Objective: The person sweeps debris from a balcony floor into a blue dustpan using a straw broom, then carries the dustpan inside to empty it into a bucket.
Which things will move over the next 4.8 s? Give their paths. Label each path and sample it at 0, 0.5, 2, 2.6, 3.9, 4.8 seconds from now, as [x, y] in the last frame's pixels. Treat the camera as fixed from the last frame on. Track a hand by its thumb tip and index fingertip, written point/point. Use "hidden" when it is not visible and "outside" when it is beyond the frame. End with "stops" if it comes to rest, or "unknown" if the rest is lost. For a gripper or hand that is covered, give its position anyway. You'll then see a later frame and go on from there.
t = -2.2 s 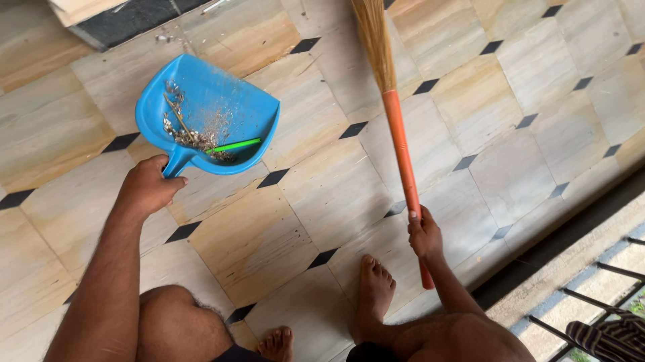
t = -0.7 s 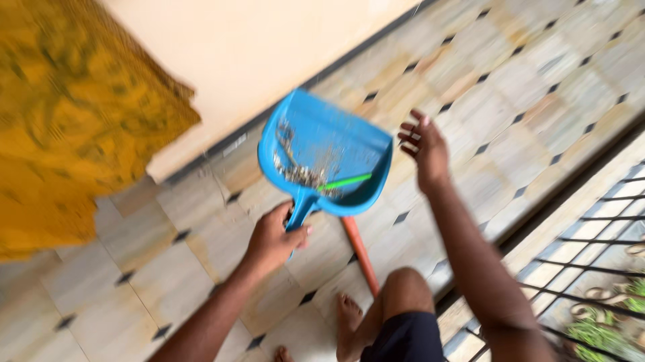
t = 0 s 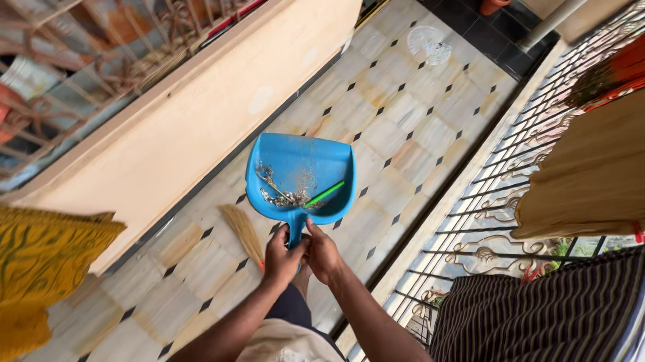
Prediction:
blue plastic dustpan: [300, 181] [385, 66] outside outside outside outside
left hand: [304, 236]/[301, 229] [385, 119]/[378, 109] outside outside outside outside
right hand: [315, 217]/[295, 225] [375, 107]/[371, 115] outside outside outside outside

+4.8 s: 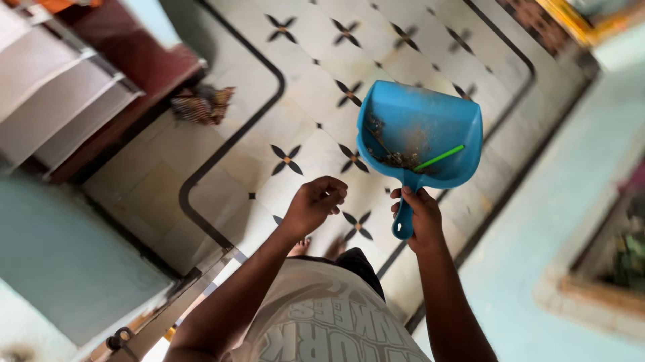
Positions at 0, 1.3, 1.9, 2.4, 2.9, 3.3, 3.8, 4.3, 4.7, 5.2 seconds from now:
blue plastic dustpan: [418, 139] outside outside outside outside outside outside outside outside outside
left hand: [341, 193]/[344, 192] [73, 24]/[42, 24] outside outside outside outside outside outside outside outside
right hand: [406, 189]/[403, 187] outside/[18, 9] outside outside outside outside outside outside outside outside

